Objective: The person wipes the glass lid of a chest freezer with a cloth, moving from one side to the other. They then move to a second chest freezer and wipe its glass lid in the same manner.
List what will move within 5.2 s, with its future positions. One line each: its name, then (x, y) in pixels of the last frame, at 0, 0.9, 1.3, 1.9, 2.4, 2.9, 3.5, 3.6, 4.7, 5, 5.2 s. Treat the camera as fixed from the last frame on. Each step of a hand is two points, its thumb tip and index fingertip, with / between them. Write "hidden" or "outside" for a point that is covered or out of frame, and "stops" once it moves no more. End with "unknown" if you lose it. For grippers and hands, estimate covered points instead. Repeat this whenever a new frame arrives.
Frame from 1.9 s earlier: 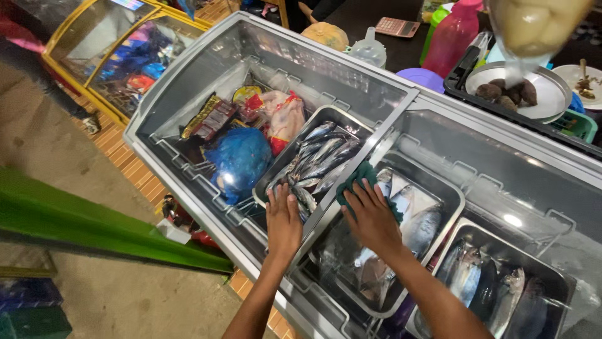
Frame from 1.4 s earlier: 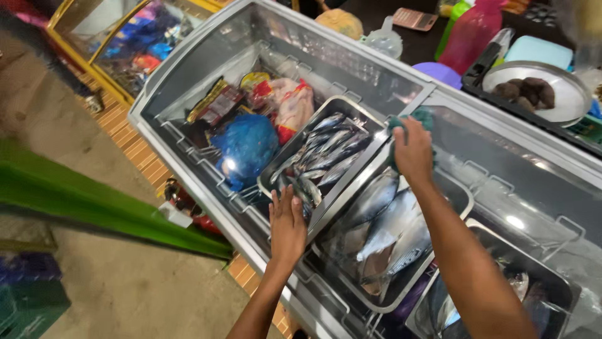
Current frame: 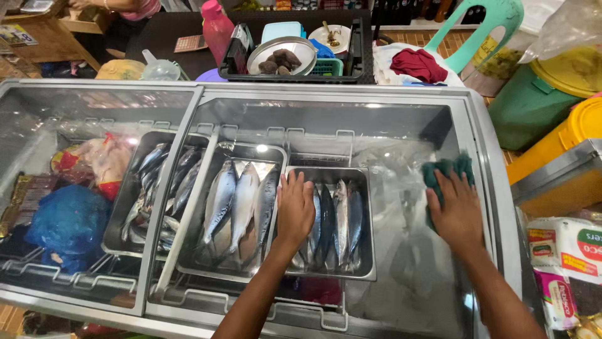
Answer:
teal cleaning cloth: (447, 180) (337, 183) (473, 182) (470, 181) (438, 121) (391, 141) (240, 204) (216, 268) (204, 333) (160, 323) (174, 329)
left hand: (308, 184)/(300, 173) (243, 210)/(234, 201) (320, 192)/(310, 181) (344, 185)/(334, 172) (278, 197)/(270, 185) (255, 211)/(246, 200) (190, 261)/(183, 252) (176, 277)/(168, 268) outside outside outside
right hand: (426, 191)/(434, 173) (340, 212)/(335, 188) (461, 206)/(474, 186) (457, 195)/(472, 176) (406, 126)/(413, 117) (384, 158)/(385, 150) (234, 237)/(228, 217) (213, 308)/(194, 290) outside outside outside

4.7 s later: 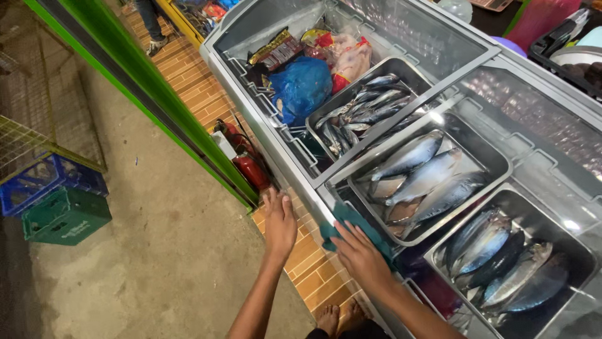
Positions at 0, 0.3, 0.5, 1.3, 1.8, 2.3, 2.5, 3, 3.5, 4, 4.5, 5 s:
teal cleaning cloth: (350, 230) (324, 198) (330, 210) (376, 269) (329, 208) (307, 164) (296, 146) (249, 104) (212, 72) (197, 49) (195, 32) (218, 19)
left hand: (286, 198)/(283, 190) (296, 213)/(292, 205) (303, 225)/(298, 216) (320, 258)/(317, 250) (252, 226)/(247, 220) (229, 201)/(226, 199) (228, 189)/(226, 187) (232, 121)/(228, 121) (218, 77)/(199, 79) (203, 52)/(186, 55) (195, 53)/(190, 32) (221, 46)/(216, 17)
right hand: (339, 253)/(334, 238) (312, 213)/(305, 198) (321, 232)/(311, 216) (367, 301)/(357, 279) (314, 228)/(306, 211) (291, 181)/(285, 166) (279, 162)/(274, 147) (235, 115)/(232, 105) (217, 42)/(215, 43) (230, 28)/(235, 13) stops

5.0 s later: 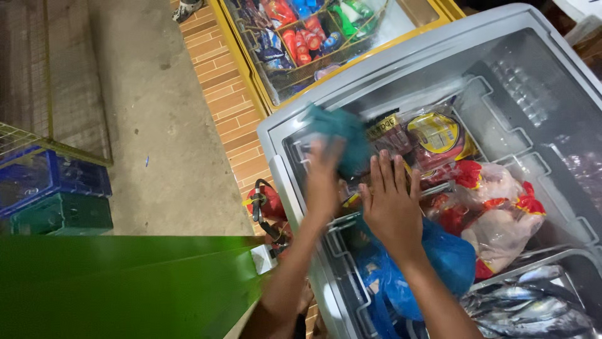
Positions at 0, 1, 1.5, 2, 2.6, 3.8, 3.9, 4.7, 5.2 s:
teal cleaning cloth: (339, 138) (498, 67) (309, 135) (590, 99) (393, 270) outside outside (198, 211) (210, 117)
left hand: (334, 182)/(338, 142) (285, 160)/(273, 140) (279, 157)/(264, 140) (287, 158)/(271, 140) (339, 247)/(327, 222) (204, 338)/(183, 308) (197, 326)/(178, 295) (181, 200)/(167, 174) (185, 114)/(178, 91)
right hand: (363, 187)/(376, 160) (463, 83)/(482, 59) (304, 165)/(296, 145) (548, 120)/(575, 106) (387, 309)/(387, 292) outside outside/(244, 334) (207, 222)/(211, 199) (208, 128)/(223, 116)

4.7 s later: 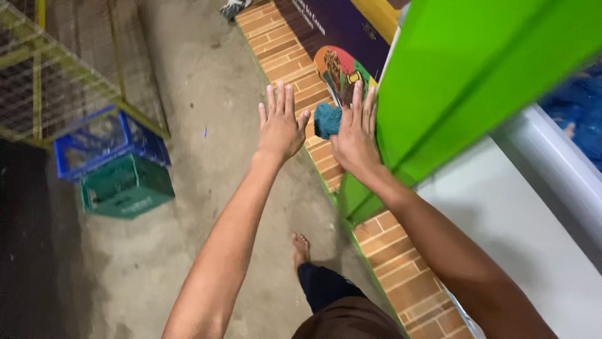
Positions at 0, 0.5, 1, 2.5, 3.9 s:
teal cleaning cloth: (328, 121) (309, 33) outside outside outside
left hand: (307, 110)/(287, 84) (278, 35)/(266, 12) outside outside outside
right hand: (338, 133)/(347, 101) (306, 46)/(325, 29) outside (312, 5)/outside outside

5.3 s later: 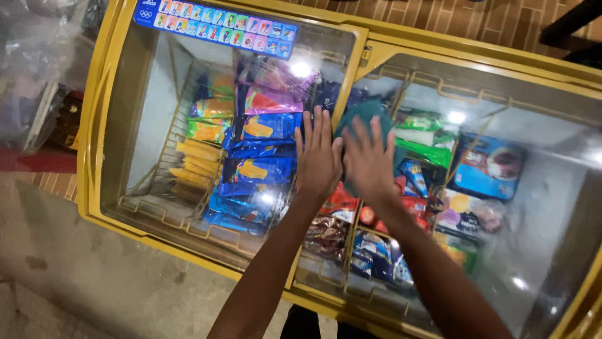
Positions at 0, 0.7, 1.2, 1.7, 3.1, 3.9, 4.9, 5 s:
teal cleaning cloth: (365, 132) (385, 90) (396, 99) (412, 90) (461, 67) (447, 115) (400, 183) (380, 198)
left hand: (339, 140)/(322, 113) (356, 115)/(344, 88) (368, 113)/(357, 87) (379, 109)/(368, 84) (406, 113)/(399, 83) (404, 107)/(406, 82) (398, 128)/(397, 101) (391, 129)/(390, 102)
right hand: (346, 156)/(347, 131) (366, 107)/(369, 84) (380, 119)/(381, 95) (394, 109)/(396, 85) (433, 87)/(450, 56) (420, 145)/(436, 118) (372, 213)/(385, 188) (359, 228)/(368, 206)

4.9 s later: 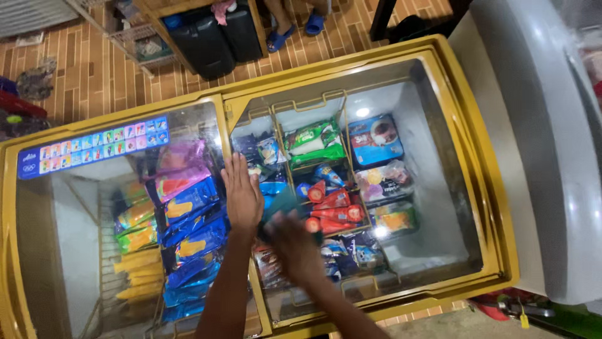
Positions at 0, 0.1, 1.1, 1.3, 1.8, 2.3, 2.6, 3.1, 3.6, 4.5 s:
teal cleaning cloth: (284, 212) (276, 233) (438, 145) (428, 117) (372, 89) (410, 150) (429, 238) (411, 136) (384, 68) (425, 171)
left hand: (254, 173)/(241, 155) (251, 176)/(237, 158) (238, 184)/(217, 168) (250, 180)/(230, 164) (313, 162)/(294, 142) (327, 163)/(311, 144) (338, 166)/(323, 145) (326, 142)/(310, 124) (329, 118)/(313, 106) (328, 142)/(312, 130)
right hand: (279, 249)/(274, 223) (276, 269)/(268, 246) (420, 160)/(431, 137) (400, 125)/(416, 105) (357, 103)/(365, 82) (400, 174)/(411, 147) (418, 260)/(433, 234) (398, 152)/(416, 126) (378, 78)/(390, 56) (418, 190)/(436, 164)

